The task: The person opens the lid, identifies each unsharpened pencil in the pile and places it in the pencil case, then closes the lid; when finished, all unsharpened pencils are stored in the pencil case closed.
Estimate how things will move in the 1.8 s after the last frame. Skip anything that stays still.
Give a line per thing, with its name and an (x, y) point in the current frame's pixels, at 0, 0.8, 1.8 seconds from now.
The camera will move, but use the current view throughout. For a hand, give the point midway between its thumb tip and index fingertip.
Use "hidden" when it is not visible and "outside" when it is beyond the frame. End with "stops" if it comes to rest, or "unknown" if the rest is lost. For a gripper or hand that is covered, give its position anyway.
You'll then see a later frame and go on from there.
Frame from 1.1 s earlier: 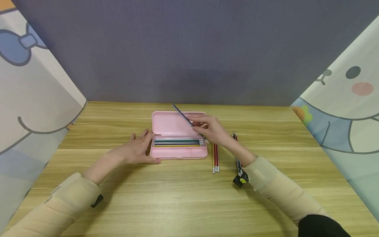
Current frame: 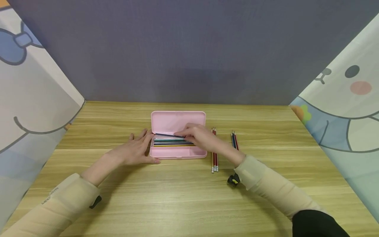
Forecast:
right hand: (177, 138) (176, 144) (192, 107)

